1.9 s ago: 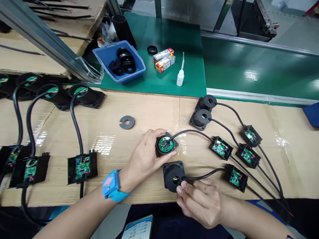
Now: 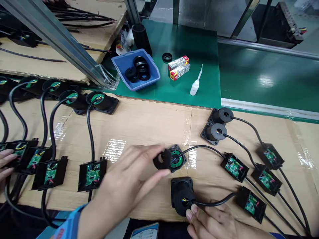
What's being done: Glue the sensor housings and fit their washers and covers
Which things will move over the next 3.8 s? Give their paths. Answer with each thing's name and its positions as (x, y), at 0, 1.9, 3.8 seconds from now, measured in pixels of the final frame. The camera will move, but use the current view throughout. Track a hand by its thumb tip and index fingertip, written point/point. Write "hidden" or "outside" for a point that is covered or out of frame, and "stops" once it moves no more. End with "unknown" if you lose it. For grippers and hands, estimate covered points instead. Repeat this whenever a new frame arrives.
black slotted disc cover: (162, 159) (176, 156) (173, 158)
left hand: (165, 167)/(162, 145) (180, 170)/(181, 150) (167, 169)/(185, 164)

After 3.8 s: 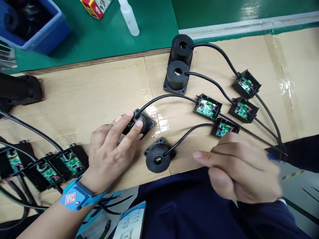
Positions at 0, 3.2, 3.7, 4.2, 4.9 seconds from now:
black sensor housing with cable and circuit box: (159, 157) hidden (153, 163) (152, 156) (154, 150)
black sensor housing with cable and circuit box: (141, 124) (146, 129) (142, 129) (141, 126) (133, 124)
left hand: (133, 138)/(141, 123) (166, 150)/(145, 120) (164, 153)/(146, 120) (159, 152)/(144, 120) (152, 145)/(141, 119)

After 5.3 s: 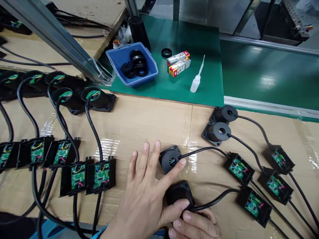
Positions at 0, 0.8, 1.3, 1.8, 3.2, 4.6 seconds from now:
black sensor housing with cable and circuit box: (179, 196) (182, 196) (182, 195) (186, 205) (185, 206) (183, 209)
black sensor housing with cable and circuit box: (171, 160) (176, 159) (173, 159) (177, 162) (174, 161) (174, 161)
left hand: (186, 196)/(185, 160) (185, 196)/(184, 162) (185, 193)/(189, 162) (181, 191)/(182, 157) (174, 220)/(175, 203) (176, 225)/(171, 200)
right hand: (175, 229)/(167, 235) (174, 237)/(167, 236) (179, 233)/(169, 236) outside/(173, 238) outside/(189, 235) (188, 228)/(187, 223)

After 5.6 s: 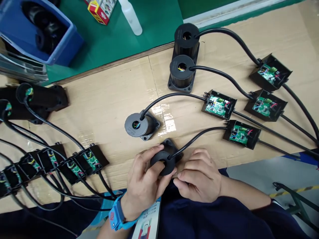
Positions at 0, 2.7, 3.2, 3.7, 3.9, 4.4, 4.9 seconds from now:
black sensor housing with cable and circuit box: (164, 159) hidden hidden (158, 153) (151, 132) (138, 98) (164, 84)
black sensor housing with cable and circuit box: (142, 125) hidden hidden (151, 123) (150, 106) (143, 68) (168, 51)
black slotted disc cover: (136, 124) hidden hidden (150, 115) (152, 99) (146, 62) (167, 49)

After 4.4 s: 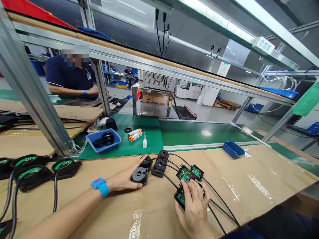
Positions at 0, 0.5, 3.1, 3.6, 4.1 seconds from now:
black sensor housing with cable and circuit box: (140, 175) (150, 171) hidden (205, 163) (205, 163)
black sensor housing with cable and circuit box: (146, 163) (155, 159) hidden (204, 155) (204, 155)
black slotted disc cover: (146, 161) (156, 157) hidden hidden hidden
left hand: (140, 184)/(146, 154) (153, 180)/(154, 152) unknown
right hand: (181, 195)/(182, 181) (191, 198)/(191, 172) (190, 154)/(187, 159) (197, 191)/(190, 184) outside

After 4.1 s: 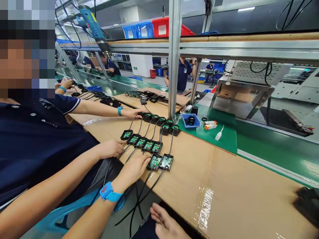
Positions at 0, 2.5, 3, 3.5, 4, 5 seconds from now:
black sensor housing with cable and circuit box: (175, 130) (190, 147) (226, 167) stops
black sensor housing with cable and circuit box: (166, 129) (183, 157) (223, 182) stops
black slotted disc cover: hidden hidden hidden hidden (194, 124) (186, 172)
small white glue bottle: (219, 135) (219, 135) (219, 135) (219, 135) (219, 135) (283, 182)
left hand: (149, 158)/(151, 160) (193, 144)/(190, 144) (225, 160)/(223, 155) (195, 119)/(194, 115) (200, 120)/(195, 123) (217, 181)/(213, 165)
right hand: (157, 229)/(148, 207) outside/(253, 233) outside (278, 223)/(276, 216) (221, 138)/(223, 137) (282, 182)/(271, 180)

